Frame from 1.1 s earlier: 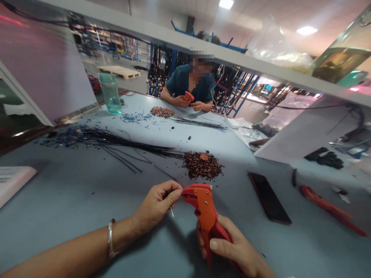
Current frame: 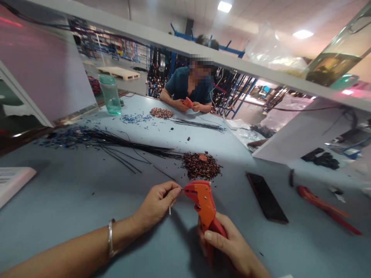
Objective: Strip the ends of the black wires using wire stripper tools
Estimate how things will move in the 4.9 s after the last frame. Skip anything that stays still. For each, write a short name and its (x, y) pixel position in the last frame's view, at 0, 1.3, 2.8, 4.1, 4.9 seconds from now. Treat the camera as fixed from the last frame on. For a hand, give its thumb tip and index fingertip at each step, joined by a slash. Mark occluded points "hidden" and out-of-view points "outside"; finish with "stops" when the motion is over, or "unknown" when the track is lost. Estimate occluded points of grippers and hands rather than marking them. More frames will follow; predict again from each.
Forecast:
orange and red wire stripper: (206, 212) (207, 209) (210, 204) (195, 218) (194, 218)
left hand: (185, 189)/(186, 199) (185, 189)/(186, 192) (186, 192)/(185, 197) (197, 208)/(192, 212) (200, 218)/(195, 218)
right hand: (208, 232)/(204, 234) (211, 241)/(200, 221) (214, 235)/(201, 212) (205, 222)/(201, 203) (206, 220)/(201, 211)

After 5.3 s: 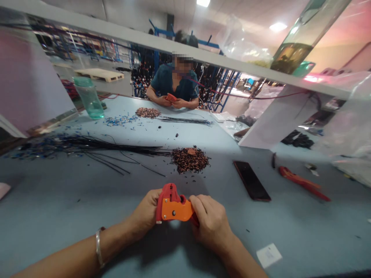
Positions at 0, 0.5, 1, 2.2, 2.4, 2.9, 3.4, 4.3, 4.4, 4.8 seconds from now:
orange and red wire stripper: (184, 211) (183, 211) (181, 203) (182, 200) (181, 201) (181, 202) (183, 200) (182, 207) (182, 206) (180, 203)
short black wire with blue tip: hidden hidden (163, 220) (167, 211) (167, 212) (169, 216) (169, 216) (166, 218) stops
left hand: (186, 209)/(182, 211) (183, 202)/(182, 203) (180, 202)/(179, 205) (173, 198)/(170, 204) (173, 198)/(171, 205) (178, 201)/(174, 207) (179, 198)/(176, 207) (186, 201)/(185, 210) (187, 200)/(185, 209) (185, 200)/(180, 207)
right hand: (196, 209)/(190, 203) (197, 208)/(190, 194) (189, 225)/(182, 200) (191, 203)/(176, 217) (190, 204)/(175, 220) (188, 206)/(177, 224) (181, 216)/(183, 219) (193, 219)/(185, 201) (193, 219)/(186, 204) (191, 211)/(186, 209)

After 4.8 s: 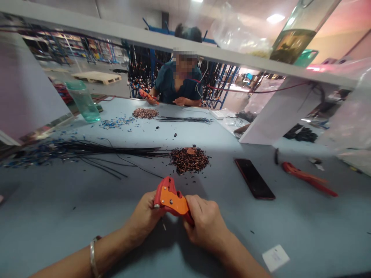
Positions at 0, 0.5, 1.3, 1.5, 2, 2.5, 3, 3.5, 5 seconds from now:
orange and red wire stripper: (180, 206) (186, 203) (183, 212) (181, 210) (179, 207) (179, 207) (174, 204) (173, 198) (202, 184)
short black wire with blue tip: (163, 222) (180, 202) (184, 204) (181, 203) (179, 197) (192, 207) (192, 193) stops
left hand: (184, 204)/(179, 211) (183, 208)/(188, 200) (180, 231)/(199, 200) (181, 227)/(194, 206) (184, 221)/(192, 211) (179, 224)/(187, 198) (176, 217)/(186, 195) (179, 203)/(179, 184) (167, 197)/(175, 192)
right hand: (192, 214)/(186, 211) (181, 219)/(184, 223) (186, 236)/(180, 229) (186, 233)/(178, 232) (186, 225)/(171, 235) (187, 223)/(175, 240) (185, 215)/(164, 215) (180, 236)/(184, 189) (214, 198)/(210, 186)

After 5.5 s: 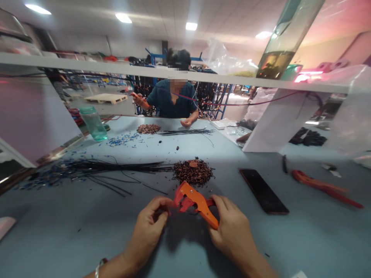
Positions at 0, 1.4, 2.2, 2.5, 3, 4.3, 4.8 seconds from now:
orange and red wire stripper: (200, 203) (201, 203) (209, 191) (206, 194) (200, 202) (213, 205) (212, 203)
short black wire with blue tip: (194, 212) (194, 212) (194, 212) (199, 208) (179, 215) (191, 225) (188, 229)
left hand: (171, 214)/(178, 208) (173, 215)/(178, 211) (181, 227)/(199, 211) (188, 232)/(202, 217) (184, 231)/(191, 228) (184, 233)/(194, 238) (182, 228)/(191, 239)
right hand: (218, 220)/(212, 200) (217, 218)/(212, 201) (221, 208)/(218, 194) (220, 210)/(217, 194) (213, 217)/(210, 199) (210, 232)/(201, 211) (217, 237)/(200, 214)

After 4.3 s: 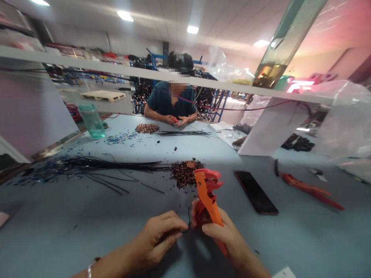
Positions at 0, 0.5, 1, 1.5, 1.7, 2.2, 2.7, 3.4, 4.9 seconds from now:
orange and red wire stripper: (209, 204) (208, 202) (212, 198) (213, 196) (214, 196) (194, 214) (200, 209) (196, 209) (199, 211)
short black wire with blue tip: (188, 221) (186, 224) (184, 216) (183, 214) (180, 213) (176, 221) (179, 218) (172, 216) (179, 226)
left hand: (180, 231)/(190, 236) (178, 226)/(187, 237) (178, 219)/(184, 226) (174, 216)/(178, 226) (171, 211)/(171, 224) (175, 217)/(173, 230) (183, 220)/(182, 219) (186, 220)/(180, 227) (184, 224)/(182, 236)
right hand: (206, 230)/(198, 210) (212, 234)/(196, 212) (216, 227)/(200, 208) (214, 216)/(200, 203) (214, 215)/(202, 203) (201, 254)/(187, 231) (207, 251)/(189, 228) (203, 252)/(186, 228) (204, 247)/(192, 229)

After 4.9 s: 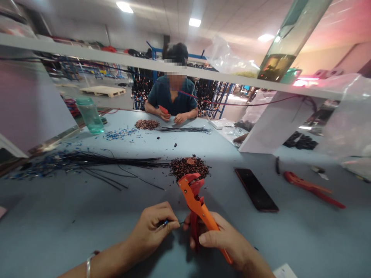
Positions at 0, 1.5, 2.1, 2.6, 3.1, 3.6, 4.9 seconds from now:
orange and red wire stripper: (198, 207) (194, 213) (206, 200) (194, 205) (189, 216) (193, 211) (192, 215)
short black wire with blue tip: (177, 223) (170, 209) (163, 202) (162, 211) (163, 212) (156, 203) (165, 214)
left hand: (183, 220)/(181, 232) (184, 215)/(184, 221) (175, 202)/(175, 206) (170, 210)/(176, 213) (172, 208)/(177, 211) (165, 199)/(168, 202) (173, 207)/(177, 210)
right hand: (203, 244)/(191, 226) (197, 253)/(187, 235) (201, 222)/(196, 211) (210, 218)/(201, 199) (204, 217)/(196, 202) (214, 219)/(202, 201) (213, 221)/(200, 204)

